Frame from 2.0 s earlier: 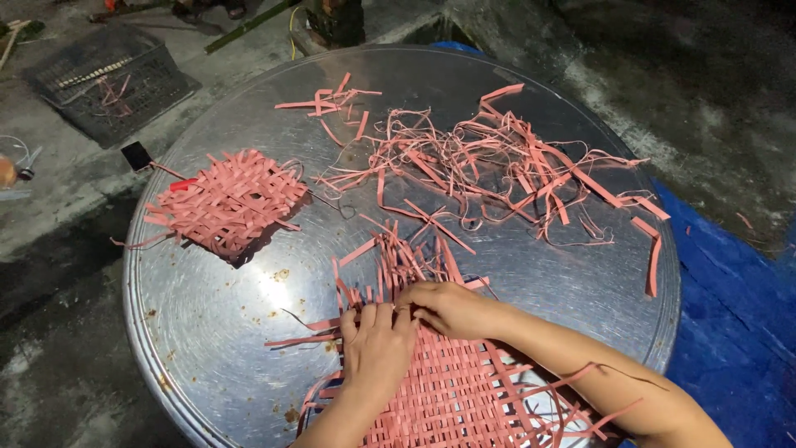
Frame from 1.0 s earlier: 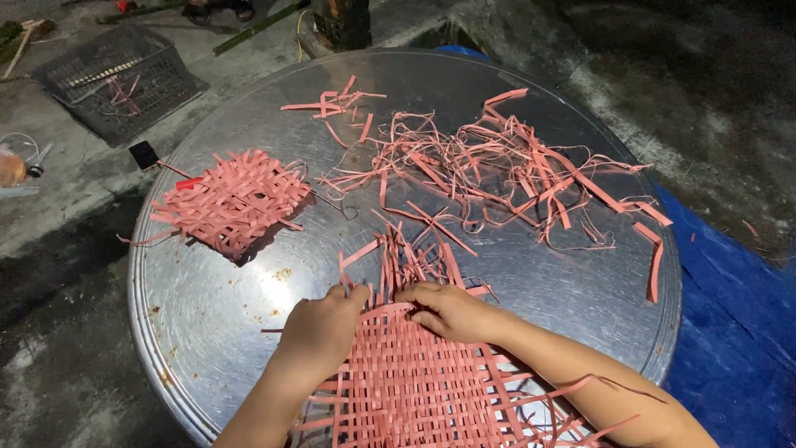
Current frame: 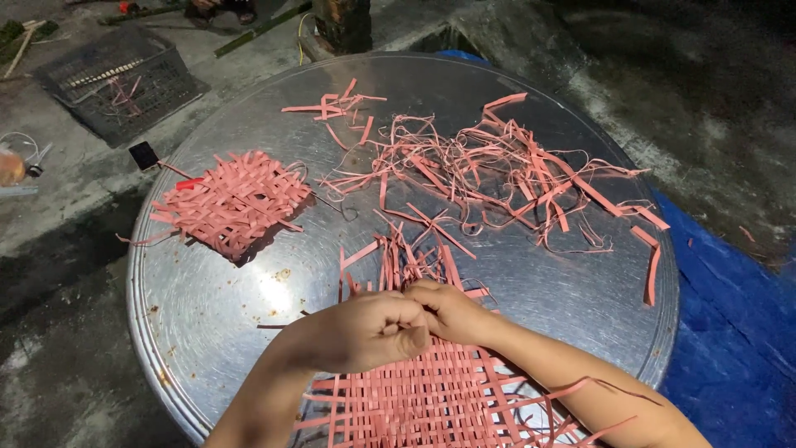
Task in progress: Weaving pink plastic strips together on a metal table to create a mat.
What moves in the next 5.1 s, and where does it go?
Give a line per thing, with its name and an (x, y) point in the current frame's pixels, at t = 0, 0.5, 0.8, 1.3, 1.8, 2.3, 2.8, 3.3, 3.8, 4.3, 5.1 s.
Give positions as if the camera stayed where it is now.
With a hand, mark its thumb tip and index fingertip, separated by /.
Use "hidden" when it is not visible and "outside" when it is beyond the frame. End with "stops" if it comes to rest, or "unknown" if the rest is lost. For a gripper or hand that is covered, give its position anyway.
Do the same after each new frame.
left hand: (426, 340)/(415, 348) (383, 291)/(391, 294) (387, 299)/(400, 306) (388, 287)/(385, 291) (401, 291)/(386, 292) (396, 297)/(387, 296) (394, 301)/(389, 309) (381, 291)/(378, 314) (391, 330)/(400, 319) (362, 321)/(382, 313) (356, 333)/(377, 306)
right hand: (406, 316)/(406, 313) (411, 306)/(406, 305) (407, 307)/(405, 307) (408, 308)/(413, 310) (408, 307)/(409, 309) (408, 307)/(407, 309) (412, 304)/(408, 306) (410, 304)/(403, 306) (408, 305)/(395, 299) (410, 314)/(404, 306) (416, 301)/(405, 298)

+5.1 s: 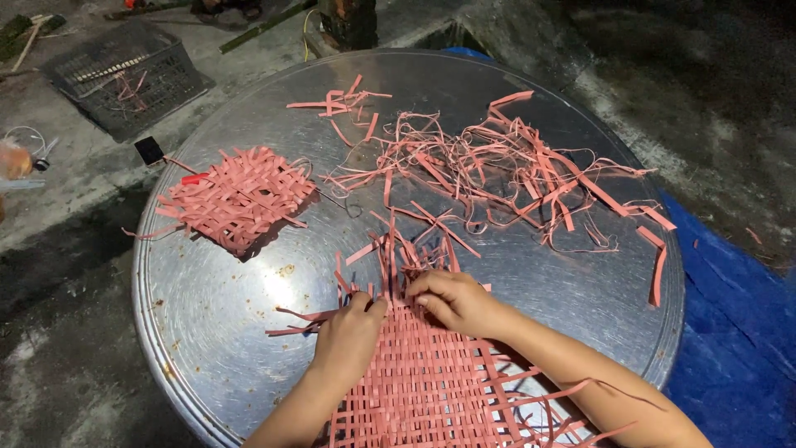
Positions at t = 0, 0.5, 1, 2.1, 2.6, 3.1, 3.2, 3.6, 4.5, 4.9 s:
left hand: (359, 330)/(381, 302) (333, 343)/(348, 304) (353, 322)/(363, 306) (298, 311)/(300, 307) (375, 292)/(379, 300) (469, 314)/(486, 317) (496, 306)/(490, 297) (376, 286)/(378, 285) (381, 284)/(378, 283) (374, 286)/(371, 280)
right hand: (419, 298)/(408, 295) (407, 316)/(381, 299) (403, 318)/(385, 290) (404, 316)/(385, 295) (404, 318)/(389, 301) (409, 314)/(412, 320) (407, 312)/(410, 320) (407, 300)/(396, 306) stops

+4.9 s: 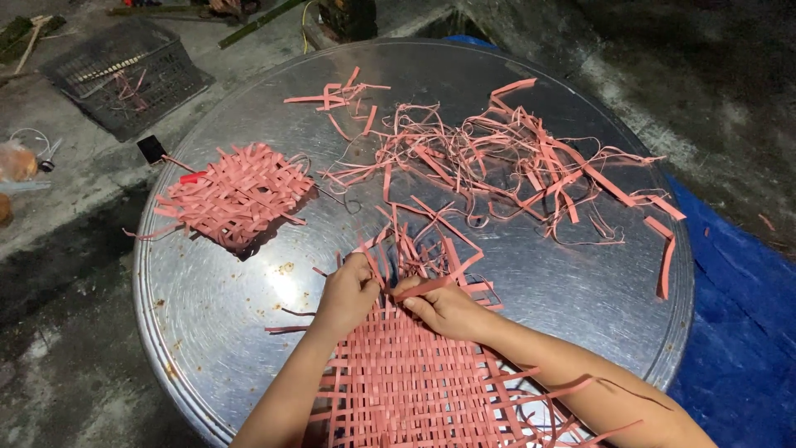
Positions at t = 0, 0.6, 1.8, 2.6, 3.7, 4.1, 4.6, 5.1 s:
large pink woven mat: (412, 378) (412, 376) (417, 380) (423, 375) (444, 388) (423, 383) stops
left hand: (373, 284)/(370, 277) (380, 298)/(384, 292) (388, 339)/(378, 302) (400, 330)/(385, 302) (400, 340)/(390, 336) (335, 342)/(344, 319) (332, 314)/(338, 318) (355, 303)/(365, 308)
right hand: (407, 297)/(394, 298) (404, 298)/(391, 299) (410, 301)/(392, 288) (429, 315)/(428, 298) (393, 321)/(379, 315) (397, 320)/(378, 313) (394, 320)/(375, 318) (393, 329)/(373, 326)

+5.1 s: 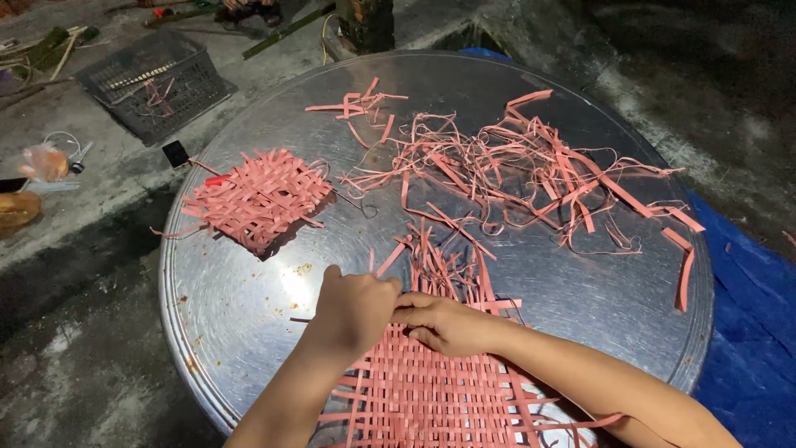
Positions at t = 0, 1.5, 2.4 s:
left hand: (371, 304)/(380, 308) (378, 302)/(376, 279) (381, 334)/(389, 329)
right hand: (408, 330)/(387, 326) (407, 339)/(387, 295) (406, 344)/(384, 313)

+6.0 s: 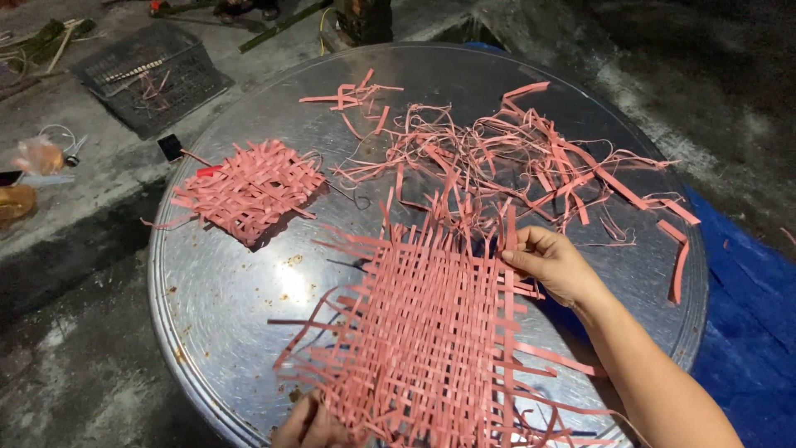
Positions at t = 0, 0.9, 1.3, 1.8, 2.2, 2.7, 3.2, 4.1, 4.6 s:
large pink woven mat: (423, 342) (409, 330) (409, 330) (410, 330) (411, 331) (410, 333) (408, 330) (420, 330) (438, 333)
left hand: (326, 402)/(330, 419) (397, 308)/(375, 277) (392, 294)/(369, 267) (381, 289)/(373, 269) (378, 293)/(375, 274) (380, 293)/(376, 275) (402, 283)/(372, 263) (378, 276)/(361, 270) (366, 287)/(366, 300)
right hand: (505, 255)/(510, 255) (498, 281)/(503, 286) (499, 289)/(501, 288) (501, 291)/(504, 290) (502, 292)/(503, 290) (502, 290)/(504, 290) (504, 290)/(505, 290) (497, 276)/(498, 279) (524, 241)/(526, 250)

